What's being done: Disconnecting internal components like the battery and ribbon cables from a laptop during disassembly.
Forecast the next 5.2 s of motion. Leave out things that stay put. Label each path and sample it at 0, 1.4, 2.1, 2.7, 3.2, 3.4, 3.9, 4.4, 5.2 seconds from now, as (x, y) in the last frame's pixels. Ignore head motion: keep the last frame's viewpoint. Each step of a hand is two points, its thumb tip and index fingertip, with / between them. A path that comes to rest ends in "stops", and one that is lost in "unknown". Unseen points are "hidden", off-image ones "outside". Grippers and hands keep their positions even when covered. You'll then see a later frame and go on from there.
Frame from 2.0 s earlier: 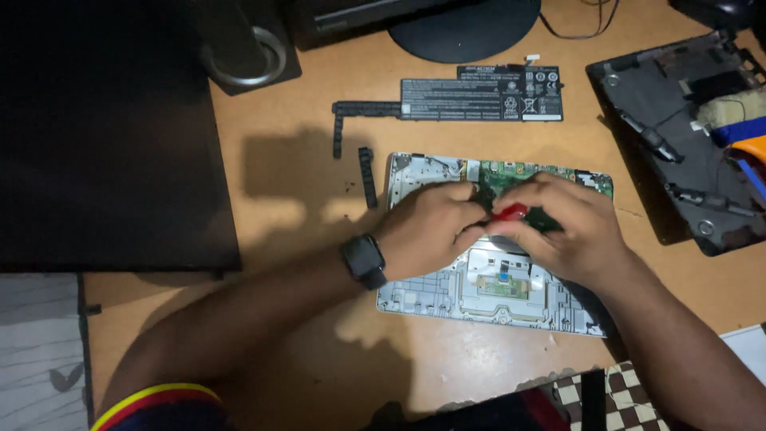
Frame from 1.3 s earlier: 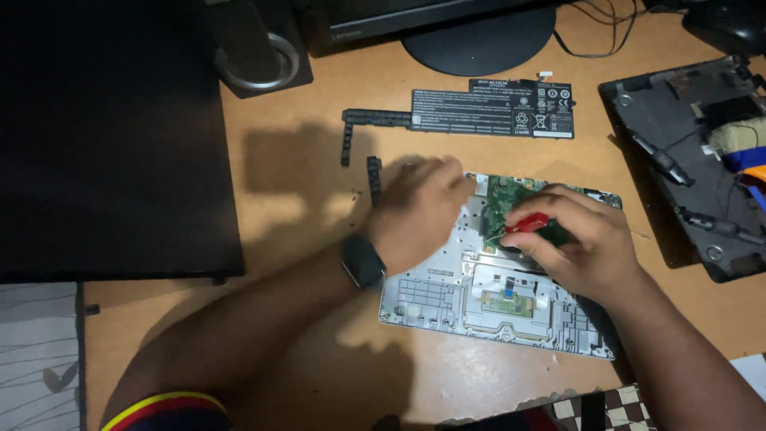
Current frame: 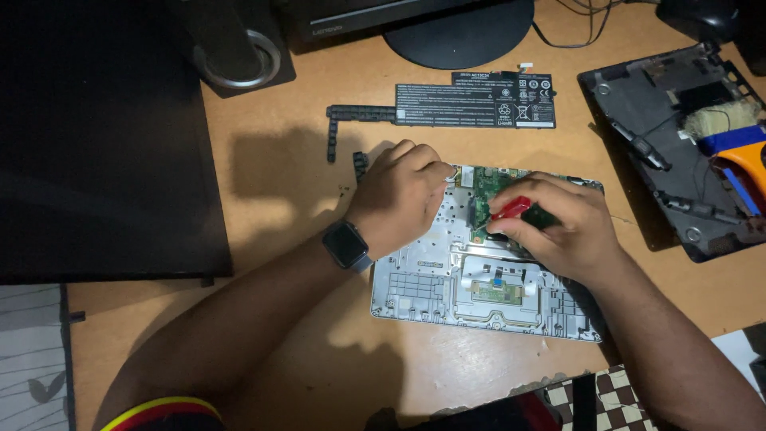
red-handled screwdriver: (505, 213) (714, 127) (677, 139) (671, 147) (692, 221) (679, 256) (658, 258) (640, 250) (604, 248)
left hand: (444, 182)/(446, 180) (474, 242)/(478, 235) (473, 237)/(474, 235) (469, 235)/(477, 234) (468, 236)/(474, 235) (468, 233)/(473, 234) (467, 238)/(477, 234) (466, 236)/(476, 234) (467, 232)/(470, 240)
right hand: (487, 224)/(490, 203) (720, 116)/(758, 70) (675, 126)/(695, 94) (681, 135)/(696, 125) (695, 217)/(711, 190) (688, 253)/(705, 231) (668, 258)/(676, 236) (650, 250)/(653, 227) (617, 250)/(629, 246)

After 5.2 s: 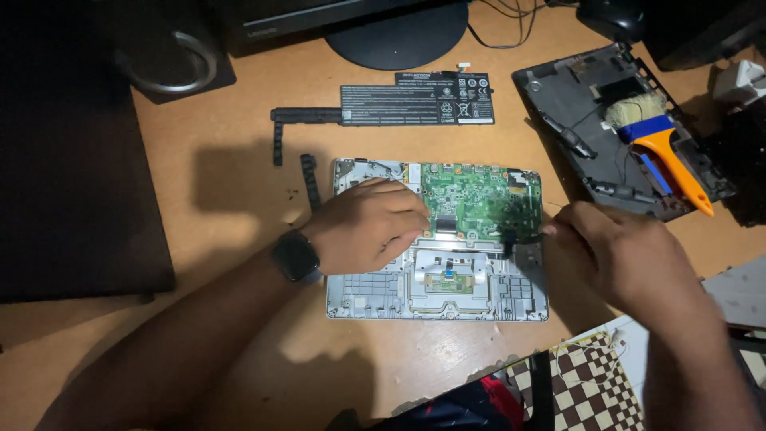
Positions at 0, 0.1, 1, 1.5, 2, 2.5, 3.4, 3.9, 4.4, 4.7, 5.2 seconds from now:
red-handled screwdriver: (545, 232) (538, 235) (537, 221) (558, 223) (564, 225) (561, 225) (595, 230) (599, 232) (594, 232) (624, 218) (602, 106)
left hand: (417, 227)/(421, 234) (416, 227)/(423, 233) (516, 232)/(503, 235) (538, 231)/(524, 228) (542, 228)/(537, 241) (526, 223)/(519, 234) (536, 237)/(526, 236) (451, 130)/(446, 145) (444, 137)/(452, 140) (456, 206)/(462, 169) (435, 172)/(458, 155)
right hand: (556, 233)/(566, 229) (555, 242)/(553, 231) (545, 230)/(566, 225) (561, 215)/(566, 202) (581, 218)/(575, 201) (576, 217)/(578, 195) (621, 220)/(643, 207) (626, 220)/(639, 211) (613, 226)/(628, 210) (663, 210)/(669, 217) (630, 70)/(616, 63)

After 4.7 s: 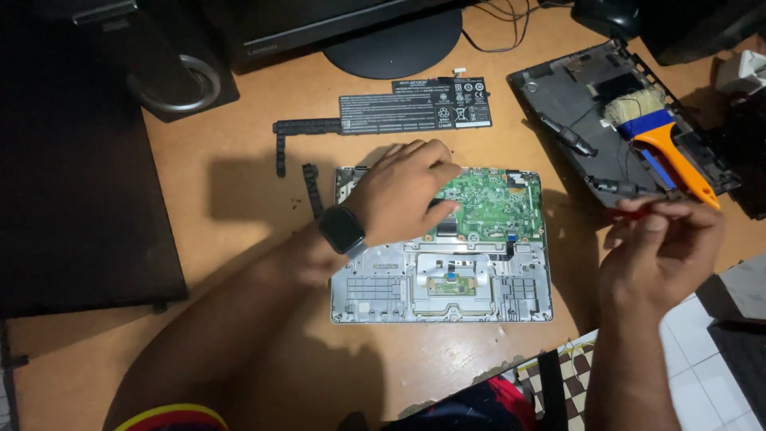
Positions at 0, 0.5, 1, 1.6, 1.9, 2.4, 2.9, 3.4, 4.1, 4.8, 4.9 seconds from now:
red-handled screwdriver: (622, 215) (591, 106) (520, 137) (506, 155) (506, 156) (504, 169) (509, 171) (510, 167) (513, 157) (526, 142) (531, 142)
left hand: (455, 208)/(459, 172) (433, 176)/(455, 159) (422, 163)/(454, 160) (453, 177)/(489, 167) (453, 179)/(490, 169) (459, 175)/(452, 191) (475, 187)/(484, 185) (461, 179)/(479, 185) (455, 177)/(488, 176) (460, 178)/(486, 173) (465, 194)/(483, 191)
right hand: (660, 207)/(667, 213) (616, 70)/(603, 64) (529, 134)/(526, 126) (507, 156)/(498, 153) (504, 160)/(498, 157) (504, 181)/(496, 170) (501, 192)/(510, 172) (503, 188)/(508, 170) (496, 177)/(509, 164) (518, 149)/(516, 142) (522, 149)/(522, 144)

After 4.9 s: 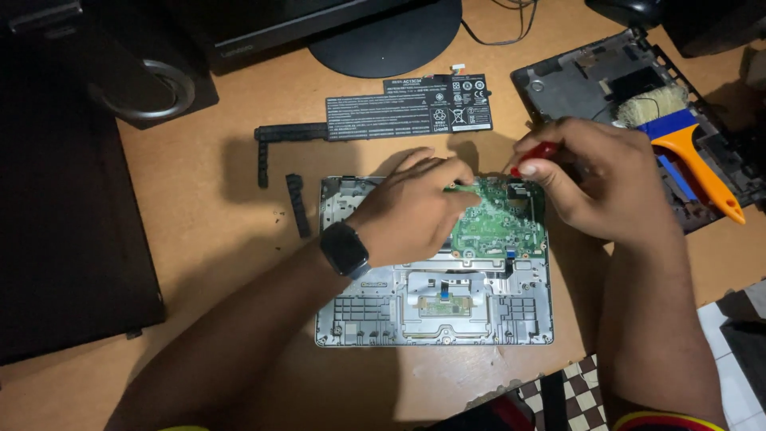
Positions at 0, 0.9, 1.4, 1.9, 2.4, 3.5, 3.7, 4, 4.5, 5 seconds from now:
red-handled screwdriver: (530, 158) (530, 156) (452, 173) (445, 180) (435, 189) (427, 187) (431, 179) (430, 182) (433, 182) (434, 176)
left hand: (458, 210)/(479, 206) (383, 184)/(399, 176) (436, 192)/(432, 203) (424, 193)/(422, 212) (419, 195)/(417, 209) (423, 209)/(423, 204) (424, 210)/(421, 204) (423, 201)/(420, 201) (424, 204)/(418, 201) (407, 210)/(413, 207)
right hand: (520, 166)/(520, 159) (534, 158)/(532, 140) (469, 186)/(474, 136) (450, 183)/(450, 153) (433, 194)/(433, 169) (428, 196)/(402, 172) (423, 187)/(423, 166) (425, 187)/(419, 155) (426, 189)/(424, 154) (435, 181)/(441, 135)

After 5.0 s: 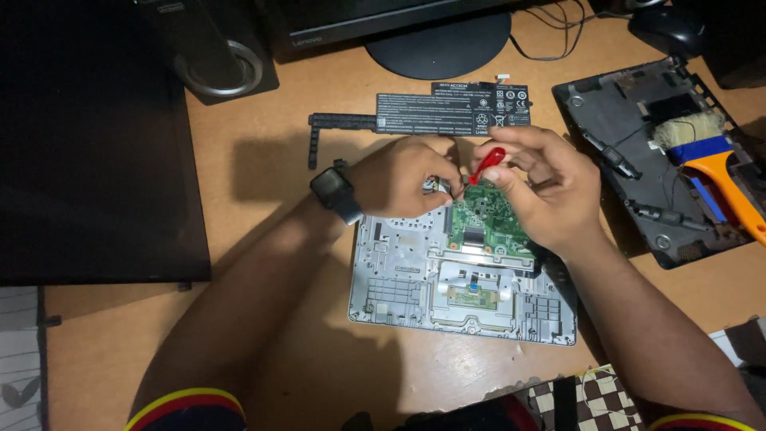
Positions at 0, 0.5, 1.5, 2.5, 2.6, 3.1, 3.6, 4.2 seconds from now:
red-handled screwdriver: (483, 168) (534, 143) (546, 136) (566, 126) (562, 125) (571, 123) (496, 177) (489, 177)
left hand: (450, 200)/(456, 197) (453, 188)/(448, 206) (456, 186)/(456, 190) (458, 149)/(450, 157) (457, 147)/(450, 158) (470, 132)/(467, 147) (474, 190)/(486, 186) (472, 191)/(457, 205)
right hand: (483, 172)/(494, 130) (540, 138)/(565, 103) (554, 130)/(578, 95) (580, 115)/(602, 86) (571, 116)/(595, 84) (577, 115)/(599, 82) (489, 182)/(501, 158) (490, 177)/(487, 160)

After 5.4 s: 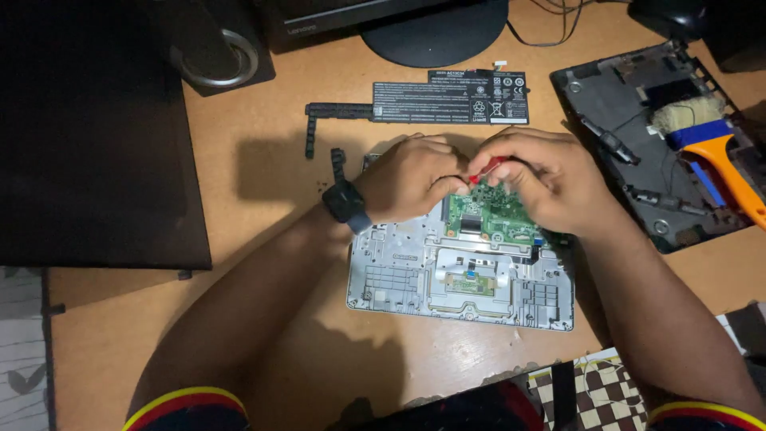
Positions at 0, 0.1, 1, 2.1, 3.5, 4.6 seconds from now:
red-handled screwdriver: (486, 170) (484, 167) (480, 167) (484, 162) (569, 114) (475, 192)
left hand: (465, 180)/(449, 190) (469, 181)/(460, 190) (470, 176)/(468, 186) (466, 182)/(455, 182) (472, 130)/(483, 129) (456, 206)/(459, 208)
right hand: (487, 166)/(473, 163) (492, 154)/(468, 150) (493, 156)/(477, 139) (483, 161)/(483, 142) (589, 91)/(601, 73) (462, 200)/(468, 175)

